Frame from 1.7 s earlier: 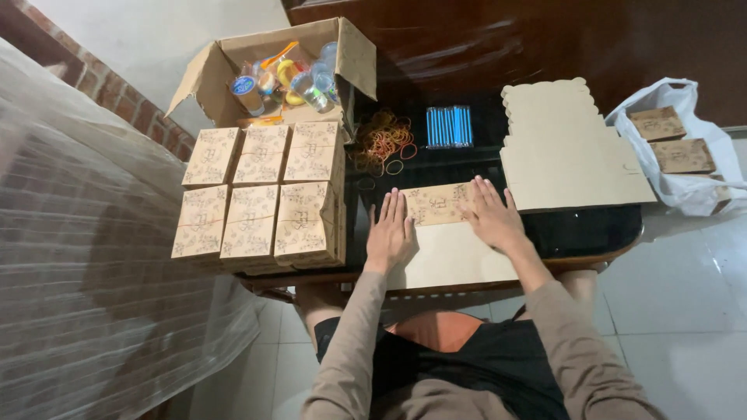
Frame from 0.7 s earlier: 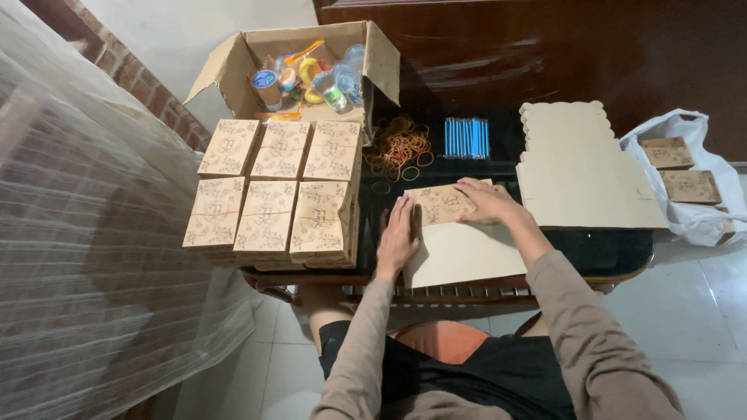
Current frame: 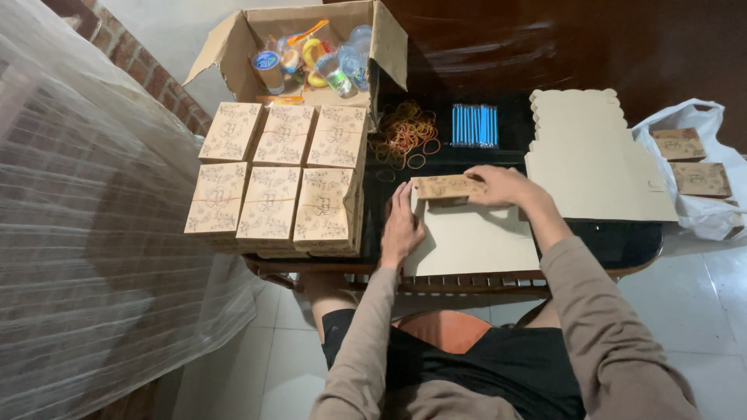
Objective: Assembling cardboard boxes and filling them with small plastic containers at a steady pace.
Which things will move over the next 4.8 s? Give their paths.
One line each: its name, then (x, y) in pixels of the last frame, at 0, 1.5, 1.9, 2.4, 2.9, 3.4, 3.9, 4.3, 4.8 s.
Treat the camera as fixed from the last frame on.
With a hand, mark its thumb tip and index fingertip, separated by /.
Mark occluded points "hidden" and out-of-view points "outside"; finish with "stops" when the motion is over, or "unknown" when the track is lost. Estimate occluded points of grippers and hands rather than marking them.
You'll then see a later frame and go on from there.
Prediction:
flat die-cut cardboard box blank: (465, 226) (455, 215) (457, 214) (458, 214) (453, 205) (450, 196) stops
left hand: (415, 223)/(412, 181) (418, 219)/(424, 202) (417, 221)/(422, 201) (418, 222)/(424, 202) (474, 217)/(461, 192) (481, 224)/(463, 197) (474, 221)/(465, 194) (480, 220)/(465, 195) (472, 235)/(467, 197)
right hand: (467, 201)/(466, 174) (458, 178)/(460, 138) (496, 217)/(510, 185) (504, 230)/(512, 210) (508, 226)/(515, 210) (517, 229)/(517, 219) (487, 247)/(516, 235) (451, 266)/(478, 235) (456, 253)/(484, 225)

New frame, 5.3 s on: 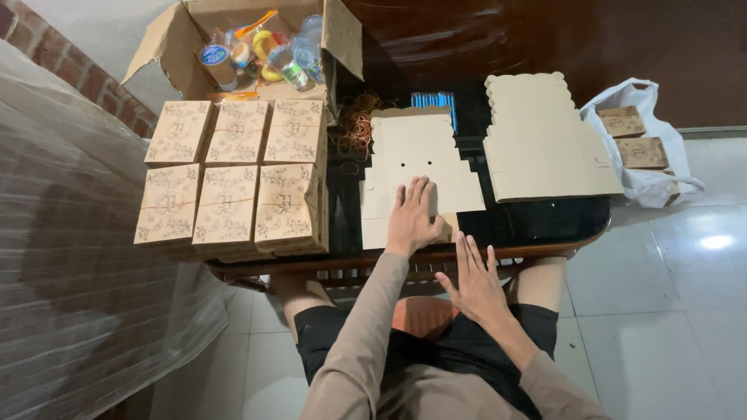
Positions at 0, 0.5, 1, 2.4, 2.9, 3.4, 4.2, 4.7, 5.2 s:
right hand: (434, 275)/(456, 237) (456, 221)/(483, 206) (437, 227)/(446, 202) (441, 232)/(445, 210) (442, 236)/(447, 214) (442, 191)/(459, 166) (436, 192)/(435, 161) (439, 178)/(433, 158) (443, 200)/(438, 182)

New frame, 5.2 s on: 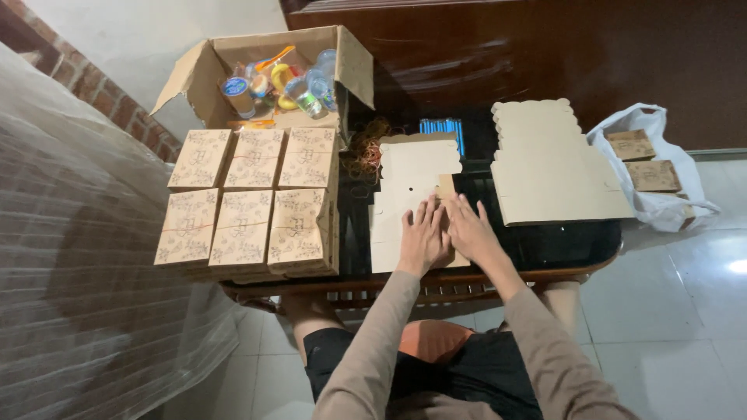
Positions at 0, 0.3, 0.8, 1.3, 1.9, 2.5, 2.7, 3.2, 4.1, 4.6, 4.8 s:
left hand: (445, 233)/(443, 208) (449, 244)/(443, 223) (452, 242)/(446, 219) (453, 241)/(449, 212) (452, 241)/(453, 214) (453, 240)/(451, 215) (452, 242)/(452, 215) (453, 240)/(452, 215) (424, 215)/(425, 198) (398, 207)/(398, 196) (398, 207)/(398, 196)
right hand: (452, 223)/(447, 204) (457, 234)/(457, 215) (455, 195)/(474, 183) (458, 192)/(454, 179) (455, 192)/(454, 172) (452, 170)/(455, 150) (453, 179)/(455, 160) (464, 243)/(459, 216) (426, 326)/(418, 308) (413, 261)/(415, 219) (424, 254)/(427, 202)

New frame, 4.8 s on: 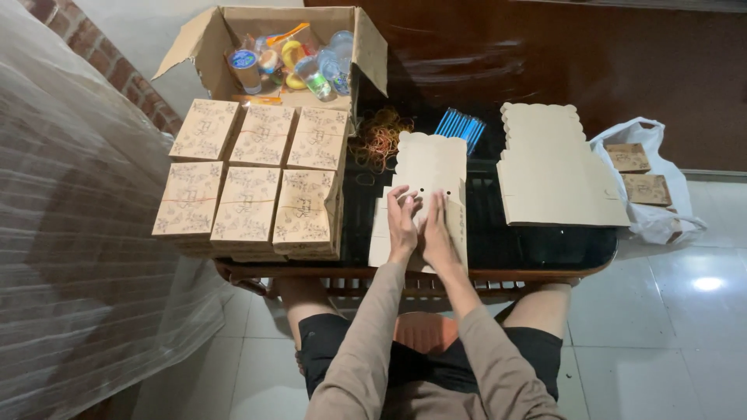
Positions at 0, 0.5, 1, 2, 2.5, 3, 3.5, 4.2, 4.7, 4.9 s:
flat die-cut cardboard box blank: (426, 204) (437, 205) (438, 204) (439, 201) (440, 194) stops
left hand: (407, 197)/(406, 186) (413, 197)/(410, 187) (428, 200)/(424, 190) (440, 242)/(439, 223) (413, 242)/(373, 225) (433, 244)/(396, 215) (448, 252)/(429, 222) (425, 216)/(410, 193) (435, 286)/(409, 251) (437, 285)/(407, 252)
right hand: (427, 246)/(434, 194) (426, 201)/(449, 179) (443, 234)/(437, 209) (439, 229)/(451, 205) (425, 233)/(451, 198) (421, 224)/(451, 198) (430, 228)/(428, 204) (428, 227)/(428, 205) (426, 226)/(428, 203) (413, 216)/(425, 201)

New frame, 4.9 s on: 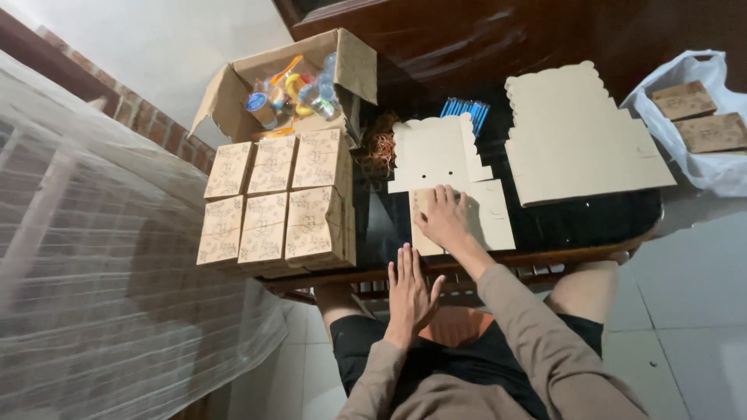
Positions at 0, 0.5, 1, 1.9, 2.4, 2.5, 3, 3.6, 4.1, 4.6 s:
flat die-cut cardboard box blank: (445, 188) (445, 189) (445, 188) (446, 189) (444, 189) (445, 188) (449, 192) (453, 200) stops
left hand: (446, 279)/(415, 251) (407, 207)/(384, 195) (416, 202)/(414, 184) (419, 193)/(413, 183) (409, 250)/(414, 217) (415, 253)/(416, 224) (407, 240)/(409, 223) (410, 204)/(404, 176) (411, 203)/(414, 176) (414, 174)/(414, 156)
right hand: (418, 215)/(429, 198) (418, 216)/(424, 186) (420, 216)/(423, 183) (421, 213)/(423, 188) (418, 202)/(419, 188) (417, 197)/(419, 185) (417, 201)/(416, 176) (424, 208)/(417, 182) stops

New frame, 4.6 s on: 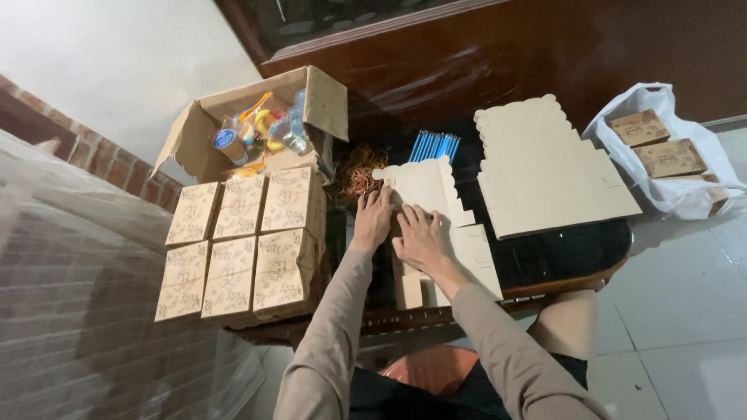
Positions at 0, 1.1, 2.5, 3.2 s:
left hand: (390, 207)/(389, 189) (393, 201)/(393, 171) (387, 221)/(385, 187) (417, 262)/(397, 235)

